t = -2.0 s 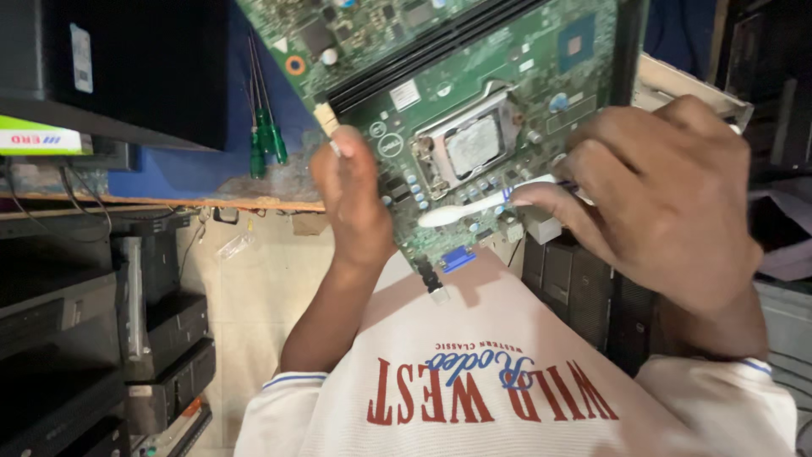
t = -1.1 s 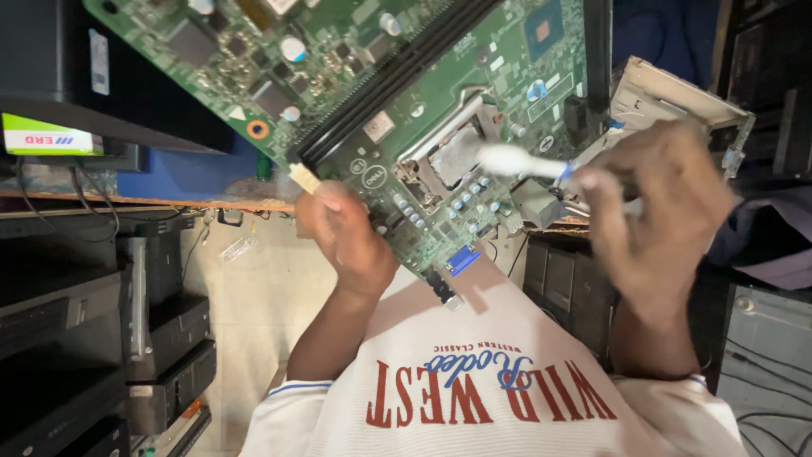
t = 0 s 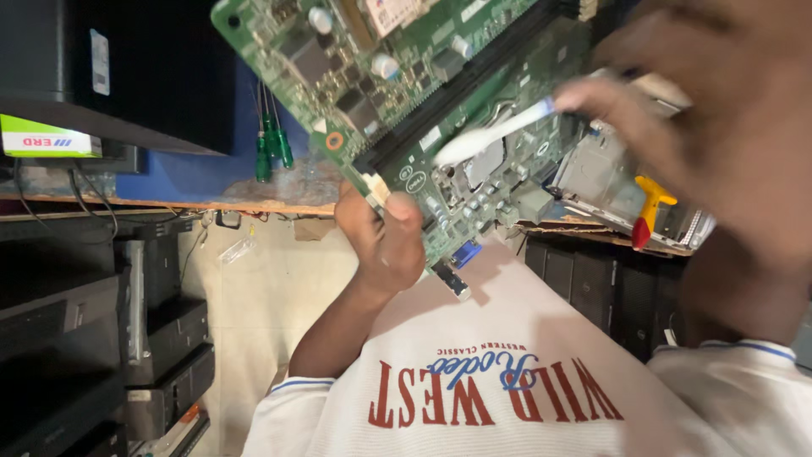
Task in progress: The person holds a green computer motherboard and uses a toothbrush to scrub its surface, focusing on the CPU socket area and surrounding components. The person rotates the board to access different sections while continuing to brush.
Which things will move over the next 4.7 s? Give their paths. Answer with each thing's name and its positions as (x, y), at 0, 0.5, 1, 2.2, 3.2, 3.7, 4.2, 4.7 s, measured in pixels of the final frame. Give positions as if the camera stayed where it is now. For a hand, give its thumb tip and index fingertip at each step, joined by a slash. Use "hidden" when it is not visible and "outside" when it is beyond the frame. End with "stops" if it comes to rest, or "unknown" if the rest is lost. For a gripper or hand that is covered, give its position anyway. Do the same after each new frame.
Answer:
green computer motherboard: (450, 108) (440, 100) (429, 102) (394, 94) (364, 75) (347, 67) (370, 84) (322, 72)
white and blue toothbrush: (548, 107) (522, 131) (572, 111) (569, 105) (560, 108) (546, 145) (513, 98) (565, 121)
left hand: (403, 200)/(399, 211) (377, 193)/(384, 203) (353, 199)/(353, 197) (297, 190)/(318, 154) (254, 160)/(288, 117) (263, 153)/(298, 124) (284, 156)/(338, 160) (239, 169)/(271, 116)
right hand: (558, 102)/(594, 70) (521, 135)/(564, 89) (623, 97)/(639, 96) (613, 99)/(628, 99) (577, 118)/(597, 116) (552, 145)/(585, 165) (534, 120)/(572, 140) (559, 128)/(596, 123)

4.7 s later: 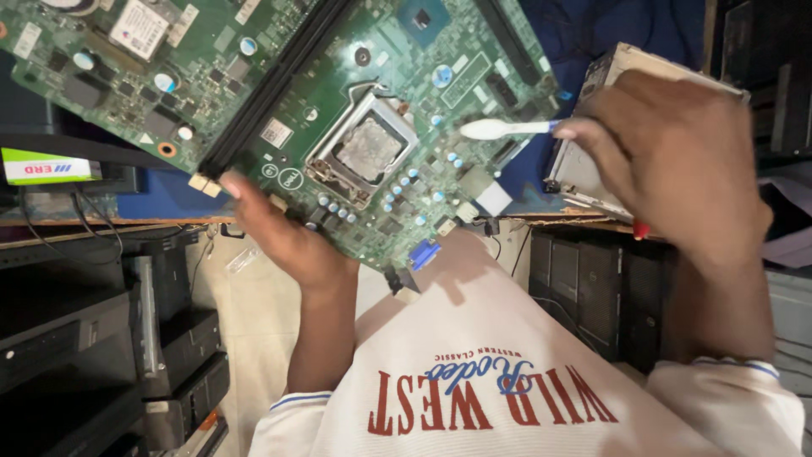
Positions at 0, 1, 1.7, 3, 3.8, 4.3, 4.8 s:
green computer motherboard: (311, 91) (330, 92) (313, 82) (320, 77) (270, 55) (288, 54) (349, 54)
white and blue toothbrush: (551, 127) (533, 148) (556, 159) (552, 140) (581, 169) (540, 138) (494, 163)
left hand: (235, 190)/(264, 137) (242, 177)/(290, 133) (213, 176)/(236, 118) (206, 168)/(243, 111) (183, 155)/(219, 98) (238, 128)/(272, 95) (327, 100)/(343, 86)
right hand: (544, 134)/(580, 127) (551, 158)/(586, 142) (555, 163)/(590, 147) (577, 142)/(645, 101) (598, 142)/(596, 147) (551, 141)/(528, 176) (504, 151)/(503, 154)

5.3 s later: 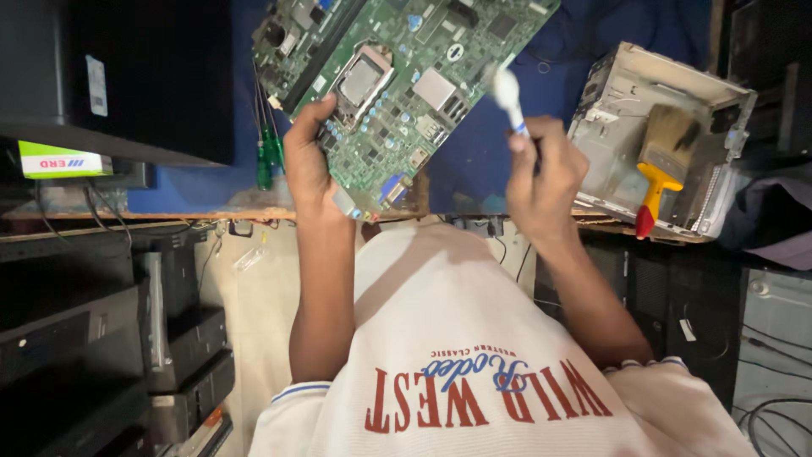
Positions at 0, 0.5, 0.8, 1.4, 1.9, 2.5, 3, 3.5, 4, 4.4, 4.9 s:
green computer motherboard: (349, 53) (340, 48) (337, 51) (343, 52) (339, 50) (336, 49) (326, 52) (289, 55) (278, 65) (310, 75) (344, 72)
white and blue toothbrush: (520, 128) (461, 191) (424, 206) (423, 231) (449, 208) (479, 178) (493, 169) (522, 162) (594, 113) (567, 116) (542, 126)
left hand: (328, 102)/(343, 88) (323, 94)/(334, 81) (324, 94)/(339, 81) (327, 94)/(342, 81) (325, 90)/(337, 84) (321, 90)/(334, 81) (321, 97)/(335, 84) (287, 119)/(290, 104) (281, 137)/(241, 112) (316, 138)/(285, 107) (341, 141)/(313, 123)
right hand: (503, 149)/(503, 150) (457, 190)/(461, 190) (423, 208)/(429, 202) (411, 213)/(419, 205) (447, 208)/(451, 207) (474, 186)/(474, 186) (503, 159)/(502, 160) (542, 153)/(541, 152) (587, 123)/(589, 119) (587, 129)/(616, 108) (572, 134)/(591, 112)

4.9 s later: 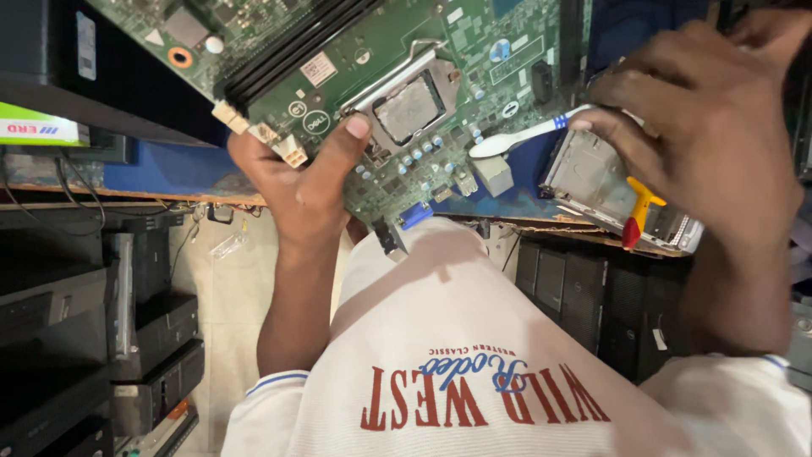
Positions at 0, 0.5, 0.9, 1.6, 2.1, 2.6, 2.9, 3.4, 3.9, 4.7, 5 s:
green computer motherboard: (365, 48) (353, 42) (357, 41) (356, 41) (329, 36) (398, 65) (400, 105) (338, 119) (328, 164) (306, 157) (305, 153)
white and blue toothbrush: (561, 122) (601, 98) (571, 112) (544, 124) (720, 88) (601, 122) (606, 108) (494, 216) (499, 161) (477, 109) (478, 99)
left hand: (357, 121)/(328, 99) (343, 107)/(326, 87) (350, 110)/(328, 85) (349, 103)/(334, 82) (328, 92)/(304, 73) (401, 153)/(382, 125) (423, 200)/(410, 156) (426, 183)/(440, 149) (439, 186)/(443, 153) (431, 178)/(436, 143) (422, 180)/(430, 149)
right hand: (590, 132)/(612, 110) (639, 113)/(668, 98) (609, 128)/(644, 118) (593, 126)/(629, 113) (683, 109)/(660, 102) (559, 130)/(545, 119) (595, 119)/(555, 112) (504, 234)/(508, 200) (489, 187)/(499, 139) (489, 149)/(498, 103) (490, 146)/(490, 115)

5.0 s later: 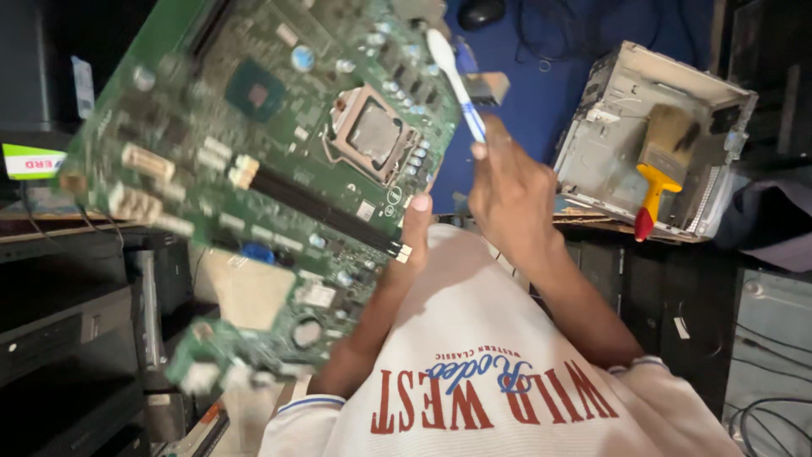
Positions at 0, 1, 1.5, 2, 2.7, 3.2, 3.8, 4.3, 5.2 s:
green computer motherboard: (304, 178) (302, 184) (279, 177) (238, 178) (226, 184) (220, 183) (219, 201) (240, 200) (237, 221)
white and blue toothbrush: (471, 117) (454, 127) (460, 140) (452, 171) (472, 168) (472, 171) (496, 164) (455, 204) (484, 158)
left hand: (420, 198)/(428, 166) (413, 183)/(405, 155) (410, 182)/(410, 170) (385, 186)/(384, 137) (389, 208)/(380, 158) (372, 215)/(391, 185) (383, 222)/(398, 216) (389, 216)/(396, 178) (396, 221)/(402, 239)
right hand: (486, 162)/(483, 133) (463, 160)/(475, 124) (465, 162)/(466, 133) (471, 177)/(462, 149) (484, 186)/(479, 155) (486, 180)/(479, 147) (502, 190)/(495, 161) (467, 214)/(461, 184) (491, 185)/(485, 163)

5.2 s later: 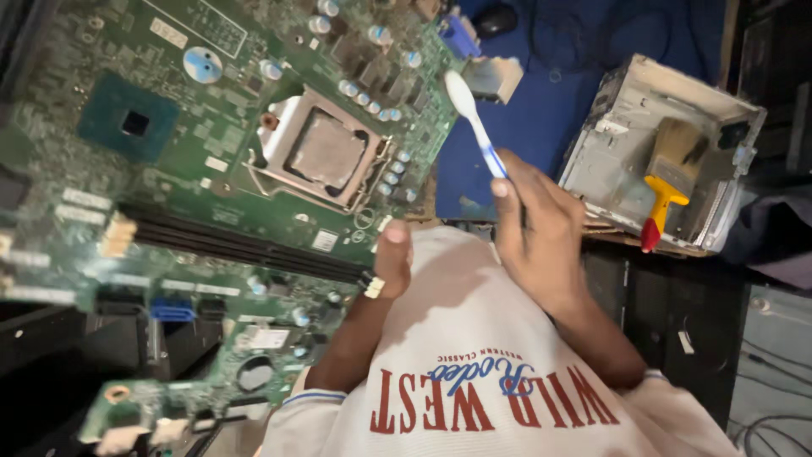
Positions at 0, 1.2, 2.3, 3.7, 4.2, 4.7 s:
green computer motherboard: (241, 216) (242, 199) (250, 209) (240, 177) (267, 182) (276, 187)
white and blue toothbrush: (491, 157) (504, 148) (497, 147) (495, 174) (484, 178) (467, 172)
left hand: (400, 220)/(405, 238) (396, 214)/(409, 234) (396, 226)/(406, 221) (382, 222)/(389, 201) (401, 218)/(408, 209) (413, 213)/(426, 197)
right hand: (497, 185)/(492, 163) (507, 170)/(510, 143) (513, 150)/(510, 140) (503, 185)/(509, 183) (486, 202)/(490, 203) (463, 202)/(466, 205)

